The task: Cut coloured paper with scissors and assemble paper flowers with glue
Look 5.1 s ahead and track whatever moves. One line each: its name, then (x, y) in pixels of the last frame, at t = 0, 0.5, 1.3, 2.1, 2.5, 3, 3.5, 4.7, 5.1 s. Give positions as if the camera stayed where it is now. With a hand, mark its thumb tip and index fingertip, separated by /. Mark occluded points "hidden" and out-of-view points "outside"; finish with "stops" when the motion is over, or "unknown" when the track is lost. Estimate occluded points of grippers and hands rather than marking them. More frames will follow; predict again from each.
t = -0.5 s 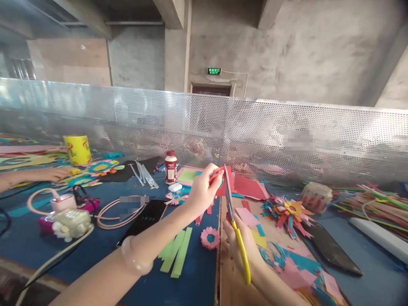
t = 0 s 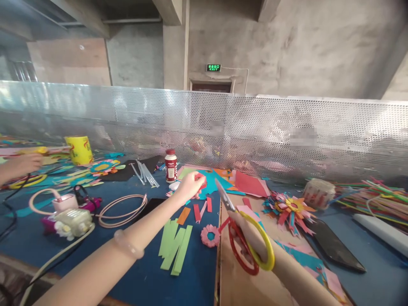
scissors with yellow and red handles: (242, 229) (266, 207) (249, 219) (237, 219) stops
red paper scrap with a round hole: (234, 182) (244, 187) (243, 191) stops
red paper strip: (196, 212) (196, 212) (196, 212) (192, 206) (196, 199) (198, 209) (186, 237) (186, 247) (197, 245)
red paper strip: (209, 204) (209, 204) (209, 204) (209, 200) (218, 193) (206, 257) (205, 263) stops
left hand: (207, 177)/(206, 182) (246, 188)/(245, 186) (202, 222)/(201, 204) (200, 213)/(200, 209) (201, 209)/(203, 198) (200, 227)/(210, 202) (183, 263)/(201, 249) (187, 280)/(197, 256) outside/(202, 261)
right hand: (231, 208)/(236, 231) (256, 193)/(256, 211) (252, 225)/(260, 231) (206, 207)/(207, 198) (215, 198)/(215, 187) (205, 289)/(202, 240) (219, 252)/(213, 252) (216, 260)/(212, 266) (216, 271)/(213, 280)

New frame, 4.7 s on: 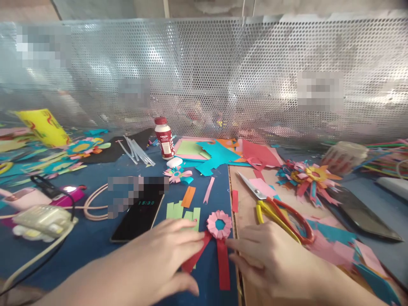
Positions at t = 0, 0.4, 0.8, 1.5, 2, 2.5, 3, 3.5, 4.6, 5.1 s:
red paper strip: (194, 256) (208, 242) (202, 258) stops
red paper strip: (235, 201) (235, 201) (234, 201) (246, 237) (233, 253) (236, 254) (239, 256) stops
pink paper ribbon with notched end: (209, 190) (209, 190) (209, 190) (209, 190) (209, 190) (209, 190) (209, 190) (209, 191) (243, 237) (221, 256)
left hand: (201, 291)/(210, 252) outside/(216, 253) outside/(222, 258) outside/(227, 260) (213, 305)/(225, 257) outside/(221, 253) (207, 202)/(211, 188) (212, 193)/(212, 201) (237, 245)/(249, 235) (230, 265)/(236, 261)
right hand: (235, 255)/(229, 257) (235, 266)/(231, 272) (239, 213)/(236, 211) (246, 239)/(231, 234) (242, 266)/(222, 248) (243, 261)/(231, 257) (248, 248)/(234, 248) (253, 251)/(250, 267) (230, 238)/(228, 240) (233, 228)/(227, 230)

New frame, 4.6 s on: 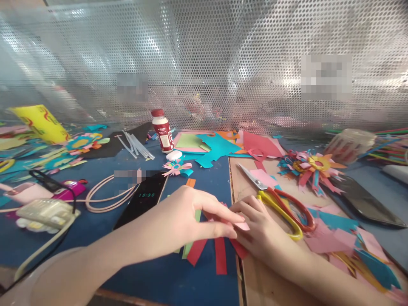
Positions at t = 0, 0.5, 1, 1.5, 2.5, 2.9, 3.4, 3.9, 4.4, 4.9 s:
pink paper flower with blue centre: hidden (220, 209) (223, 206) (223, 207) (223, 211) (222, 214) (223, 216) (221, 222) stops
pink paper ribbon with notched end: (241, 225) (219, 245) (222, 241) (221, 242) (221, 244) (221, 244) (221, 249) stops
left hand: (235, 233)/(248, 224) (227, 253)/(234, 249) (217, 260)/(236, 244) (213, 259)/(226, 243) (214, 261)/(226, 242) (216, 267)/(227, 239) (211, 249)/(221, 244) (212, 249)/(221, 245) (211, 250)/(217, 247) (202, 267)/(202, 277)
right hand: (229, 227)/(228, 230) (233, 218)/(226, 220) (235, 213)/(226, 214) (236, 214)/(226, 216) (239, 216)/(230, 216) (237, 219)/(227, 219) (238, 228)/(229, 225) (232, 238)/(223, 235) (231, 237)/(221, 234) (228, 235)/(221, 227)

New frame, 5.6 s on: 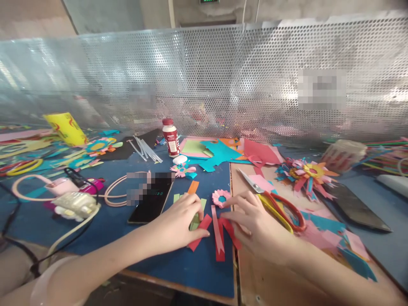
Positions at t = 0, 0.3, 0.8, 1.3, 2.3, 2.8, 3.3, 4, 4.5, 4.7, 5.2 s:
red paper strip: (200, 232) (208, 210) (204, 196) (214, 194) (227, 195) (233, 201) (230, 201) (227, 198) (220, 193) (215, 198) (214, 197)
red paper strip: (220, 252) (220, 252) (220, 252) (215, 254) (234, 201) (235, 203) (234, 201) (231, 199) (222, 194) (216, 198) (216, 196)
left hand: (209, 233)/(201, 224) (209, 213)/(199, 215) (215, 191)/(210, 186) (219, 218)/(216, 203) (231, 205)/(233, 196) (234, 213)/(228, 209) (234, 213)/(232, 193) (231, 205)/(234, 201) (219, 198)/(221, 194) (212, 201)/(216, 198) (211, 202)/(213, 197)
right hand: (233, 222)/(220, 219) (220, 241)/(226, 234) (223, 235)/(218, 226) (220, 275)/(221, 284) (244, 210)/(237, 206) (235, 205)/(234, 196) (234, 200)/(235, 207) (234, 198)/(238, 209) (238, 196)/(241, 206) (237, 198)/(239, 208) (250, 200)/(249, 203)

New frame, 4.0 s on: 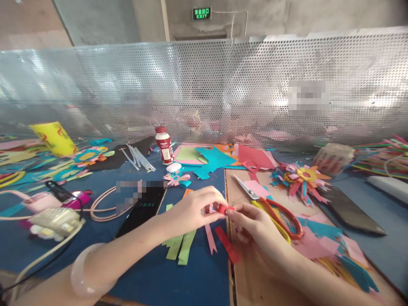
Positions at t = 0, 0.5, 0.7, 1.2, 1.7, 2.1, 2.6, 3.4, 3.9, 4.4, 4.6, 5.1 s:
red paper strip: (221, 208) (213, 204) (207, 209) (207, 209) (201, 217) (200, 222) (201, 211) (196, 219) (194, 214) stops
red paper strip: (224, 209) (215, 204) (208, 209) (209, 207) (204, 203) (198, 203) (197, 196) (198, 203) (204, 200) (204, 202) (203, 201) (196, 205)
red paper strip: (227, 245) (227, 245) (227, 245) (227, 245) (227, 245) (227, 245) (226, 243) (221, 217) (225, 209) (224, 209) (227, 206) (224, 198)
left hand: (225, 216)/(228, 211) (213, 208)/(215, 204) (206, 212)/(210, 208) (204, 213)/(207, 207) (202, 205)/(206, 201) (206, 210)/(206, 203) (202, 200)/(196, 200) (200, 205)/(193, 207) (200, 203)/(202, 206) (203, 207)/(201, 201) (203, 207)/(202, 197) (203, 204)/(201, 198)
right hand: (228, 208)/(232, 219) (232, 205)/(236, 216) (232, 207)/(234, 218) (245, 209)/(244, 212) unknown

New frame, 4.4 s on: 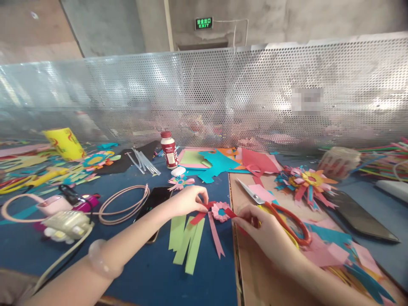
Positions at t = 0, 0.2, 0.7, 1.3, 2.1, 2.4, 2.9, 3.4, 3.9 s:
scissors with yellow and red handles: (275, 215) (275, 215) (275, 215) (275, 215) (275, 215) (275, 215) (275, 215) (275, 215) (267, 217)
red paper strip: (198, 218) (199, 217) (199, 217) (204, 191) (202, 185) stops
red paper strip: (209, 206) (209, 205) (201, 209) (206, 187) stops
red paper strip: (231, 213) (233, 210) (230, 202) (207, 190) (199, 179) stops
red paper sheet: (259, 160) (259, 160) (259, 160) (259, 160) (254, 158) (255, 156) (217, 150) (201, 158) (180, 143)
left hand: (209, 211)/(206, 205) (209, 211)/(207, 201) (209, 208)/(207, 201) (206, 180)/(201, 185) (196, 171)/(197, 172) (199, 175)/(200, 175) (205, 176)/(210, 170) (197, 168)/(191, 187) (185, 160)/(186, 180)
right hand: (235, 218)/(239, 225) (236, 214)/(239, 221) (229, 197)/(233, 205) (204, 186)/(210, 189) (261, 157)/(264, 154) (266, 149)/(269, 146) (242, 138)/(238, 137) (237, 145)/(231, 142) (268, 222)/(279, 226)

